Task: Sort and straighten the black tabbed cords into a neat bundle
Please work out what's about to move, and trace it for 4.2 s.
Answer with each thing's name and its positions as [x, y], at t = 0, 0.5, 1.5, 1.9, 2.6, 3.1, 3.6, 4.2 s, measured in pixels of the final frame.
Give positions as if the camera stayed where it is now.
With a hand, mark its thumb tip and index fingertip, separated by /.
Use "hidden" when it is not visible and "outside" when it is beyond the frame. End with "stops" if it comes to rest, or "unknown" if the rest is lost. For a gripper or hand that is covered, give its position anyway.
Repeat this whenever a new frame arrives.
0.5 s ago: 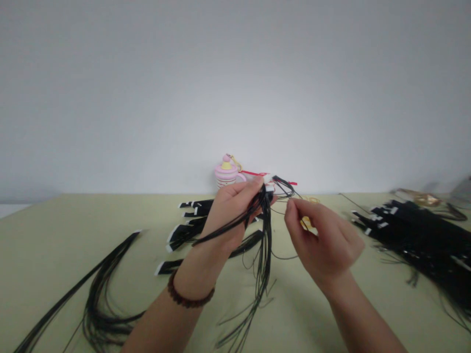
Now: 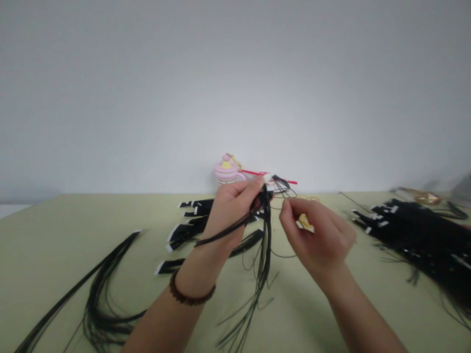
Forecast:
bunch of black cords with white connector tabs: [265, 207] [271, 215] [273, 215] stops
left hand: [264, 176]/[266, 198] [277, 190]/[269, 209] [279, 188]/[272, 207] [279, 188]/[273, 206] [278, 186]/[271, 208] [278, 189]/[269, 210] [279, 189]/[269, 210] [282, 192]/[274, 214]

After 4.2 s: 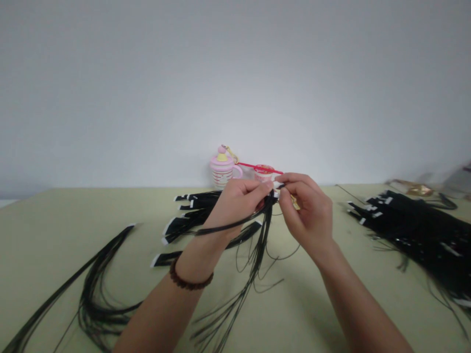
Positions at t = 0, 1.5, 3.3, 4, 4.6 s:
bunch of black cords with white connector tabs: [268, 209] [257, 198] [255, 197] [259, 200] [259, 201]
left hand: [275, 183]/[267, 205] [261, 166]/[259, 184] [257, 170]/[256, 178] [266, 172]/[265, 183] [266, 172]/[266, 188]
right hand: [284, 193]/[279, 199] [265, 202]/[261, 205] [387, 165]/[389, 155] [282, 197]/[280, 209] [285, 196]/[282, 210]

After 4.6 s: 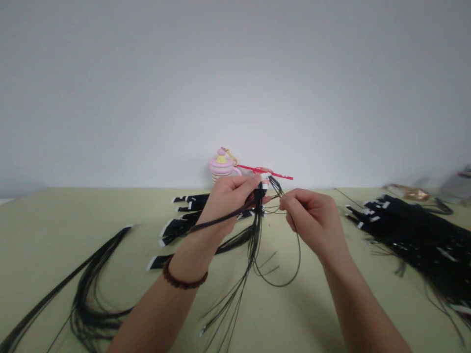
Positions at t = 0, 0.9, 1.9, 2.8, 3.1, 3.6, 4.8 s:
bunch of black cords with white connector tabs: [258, 204] [258, 205] [267, 212] [266, 214] [268, 214] [260, 207] [254, 199]
left hand: [265, 175]/[265, 191] [267, 176]/[267, 192] [276, 185]/[275, 201] [281, 189]/[271, 209] [280, 190]/[272, 212] [267, 178]/[267, 191] [255, 168]/[255, 179]
right hand: [284, 200]/[281, 214] [283, 201]/[282, 215] [284, 198]/[282, 206] [283, 202]/[283, 209] [286, 201]/[284, 208] [281, 200]/[278, 202] [265, 207]/[259, 213]

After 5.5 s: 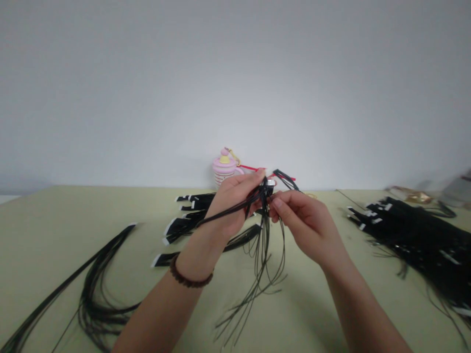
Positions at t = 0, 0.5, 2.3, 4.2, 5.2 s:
left hand: [270, 171]/[270, 186] [264, 170]/[271, 180] [263, 178]/[263, 179] [273, 179]/[273, 193] [254, 168]/[257, 173]
right hand: [274, 203]/[272, 215] [271, 204]/[265, 207] unknown

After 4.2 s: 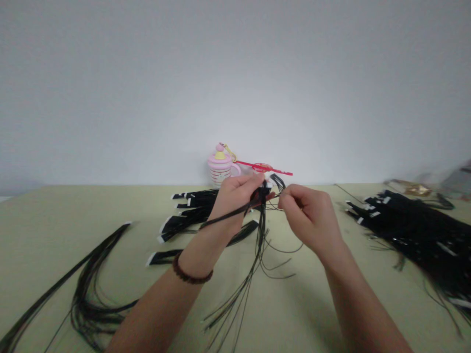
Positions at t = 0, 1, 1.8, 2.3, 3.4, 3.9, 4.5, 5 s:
bunch of black cords with white connector tabs: [263, 204] [252, 194] [252, 194] [261, 199] [266, 202] [262, 200] stops
left hand: [266, 174]/[266, 188] [245, 163]/[248, 168] [246, 164]/[245, 166] [260, 168]/[261, 174] [262, 175]/[266, 174] [258, 174]/[259, 174] [261, 174]/[266, 173] [263, 173]/[267, 176]
right hand: [284, 196]/[285, 213] [284, 192]/[283, 189] [307, 177]/[312, 170] [267, 197]/[263, 199] [276, 200]/[278, 200] unknown

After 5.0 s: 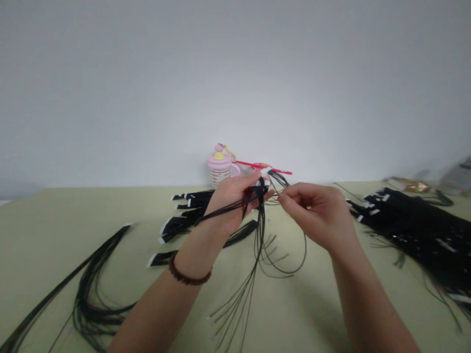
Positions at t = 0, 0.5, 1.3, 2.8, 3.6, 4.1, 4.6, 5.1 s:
bunch of black cords with white connector tabs: [261, 201] [261, 202] [263, 206] [253, 195] [250, 195] [251, 195] [247, 196] [252, 199]
left hand: [261, 173]/[266, 176] [263, 174]/[266, 179] [271, 181]/[275, 192] [247, 165]/[253, 166] [250, 164]/[258, 172] [244, 162]/[250, 167] [241, 162]/[243, 161] [252, 166]/[259, 177]
right hand: [282, 198]/[278, 206] [286, 196]/[284, 205] [282, 190]/[281, 197] [263, 197]/[263, 213] [259, 200]/[261, 215] [259, 213]/[256, 210] [271, 297]/[243, 301] [258, 206]/[255, 206]

